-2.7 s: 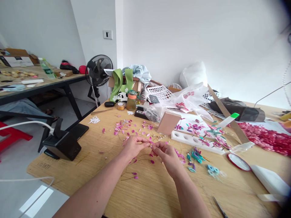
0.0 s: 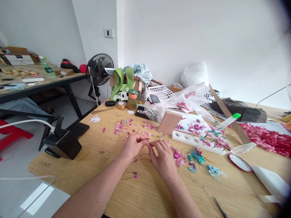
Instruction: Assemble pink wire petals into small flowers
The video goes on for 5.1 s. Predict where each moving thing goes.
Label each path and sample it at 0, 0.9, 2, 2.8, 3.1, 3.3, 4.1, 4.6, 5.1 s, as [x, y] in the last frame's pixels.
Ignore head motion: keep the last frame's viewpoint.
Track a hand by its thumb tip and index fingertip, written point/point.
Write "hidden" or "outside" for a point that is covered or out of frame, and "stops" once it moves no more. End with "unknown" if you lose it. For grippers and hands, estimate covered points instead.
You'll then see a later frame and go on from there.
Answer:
pink wire petal flower: [148, 140] [148, 140] [150, 141] [150, 140] [150, 140] [150, 141] [147, 136] [154, 142] [156, 144]
left hand: [151, 141]/[150, 142] [149, 140]/[151, 142] [149, 140]/[151, 141] [149, 140]/[151, 142] [149, 140]/[150, 141] [149, 140]/[150, 142] [149, 138]/[150, 140] [153, 143]/[156, 144] [153, 145]/[157, 146]
right hand: [150, 146]/[148, 147] [149, 146]/[149, 143] [153, 142]/[152, 148] [152, 143]/[152, 146] [152, 143]/[153, 146] [152, 143]/[152, 146] [155, 142]/[156, 146] stops

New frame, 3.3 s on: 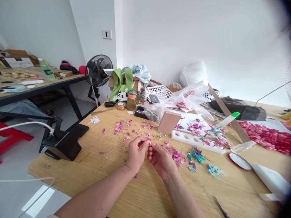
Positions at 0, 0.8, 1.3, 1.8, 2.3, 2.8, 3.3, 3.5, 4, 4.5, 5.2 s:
pink wire petal flower: [149, 141] [146, 136] [153, 142] [155, 144] stops
left hand: [148, 141]/[150, 142] [148, 138]/[149, 140] [152, 143]/[155, 144] [153, 145]/[156, 146] [153, 146]/[156, 148] [152, 145]/[154, 147] [152, 145]/[155, 147] [152, 144]/[155, 147] [151, 144]/[155, 147] [155, 149]/[158, 149] [155, 148]/[156, 145]
right hand: [151, 144]/[151, 146] [154, 142]/[155, 146] [153, 143]/[155, 148] [156, 143]/[156, 148] [156, 143]/[156, 149] stops

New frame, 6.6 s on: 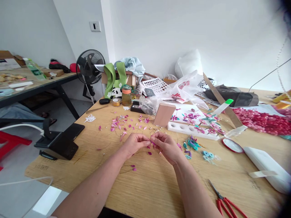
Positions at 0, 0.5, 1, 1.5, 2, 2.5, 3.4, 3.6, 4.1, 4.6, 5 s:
pink wire petal flower: [153, 141] [152, 145] [152, 148] [153, 149] [153, 148] [153, 148] [154, 148] [152, 148] [150, 148] [151, 140] [149, 137]
left hand: [153, 143]/[153, 144] [151, 146]/[152, 148] [152, 149]/[151, 149] [152, 148]/[151, 150] [154, 147]/[152, 151] [152, 149]/[152, 149] [153, 149]/[153, 150] [154, 148]/[153, 150] [152, 148]/[153, 147] [152, 142]/[151, 141] [150, 138]/[149, 138]
right hand: [151, 138]/[152, 141] [151, 143]/[151, 143] [150, 145]/[151, 145] [151, 144]/[152, 145] [151, 143]/[152, 144] [151, 144]/[152, 145] [150, 143]/[152, 145] [150, 142]/[152, 145] [151, 143]/[152, 144] [155, 135]/[152, 139] [151, 138]/[152, 145]

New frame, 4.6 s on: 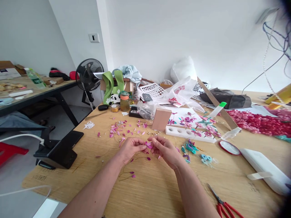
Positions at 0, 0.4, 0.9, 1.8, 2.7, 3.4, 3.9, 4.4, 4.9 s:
pink wire petal flower: [149, 145] [147, 142] [146, 141] [149, 148] [149, 148] [150, 150] [152, 150] [150, 155] [154, 149]
pink petal piece: hidden hidden hidden hidden hidden hidden [129, 127] [124, 125] [138, 134]
left hand: [149, 147]/[149, 147] [148, 143]/[147, 143] [147, 142]/[147, 143] [150, 148]/[149, 149] [151, 150]/[150, 150] [150, 152]/[150, 152] [131, 130]/[131, 131] [126, 127]/[126, 128] [139, 137]/[140, 138]
right hand: [152, 140]/[149, 144] [148, 143]/[150, 150] [149, 144]/[149, 148] [148, 142]/[149, 146] [146, 144]/[149, 148] [147, 144]/[149, 149] [146, 148]/[149, 151] [149, 150]/[148, 153] [147, 144]/[146, 144]

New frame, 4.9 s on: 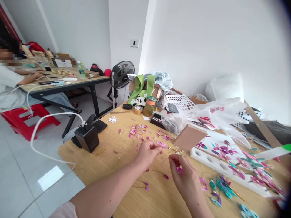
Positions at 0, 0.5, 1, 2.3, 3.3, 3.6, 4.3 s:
pink wire petal flower: [179, 170] [178, 170] [178, 169] [174, 167] [178, 168] [176, 166] [171, 156]
pink petal piece: [162, 145] [165, 150] [166, 153] [166, 154] [167, 151] [170, 152] [171, 154]
left hand: [163, 148]/[163, 150] [166, 154]/[167, 155] [167, 155]/[167, 157] [169, 157]/[166, 159] [171, 154]/[168, 156] [172, 155]/[171, 156] [174, 157]/[171, 159]
right hand: [171, 160]/[169, 160] [169, 160]/[168, 159] [170, 160]/[168, 158] [169, 160]/[167, 159] [183, 159]/[178, 157] [178, 156]/[173, 160] [174, 157]/[172, 162]

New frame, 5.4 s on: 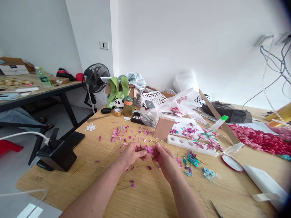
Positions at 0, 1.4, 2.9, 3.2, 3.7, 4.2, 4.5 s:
pink wire petal flower: [149, 150] [141, 140] [145, 149] stops
left hand: [150, 152]/[149, 154] [143, 143]/[142, 145] [147, 152]/[147, 153] [147, 151]/[146, 152] [149, 149]/[147, 152] stops
right hand: [157, 144]/[152, 150] [152, 162]/[150, 165] [147, 152]/[145, 153] stops

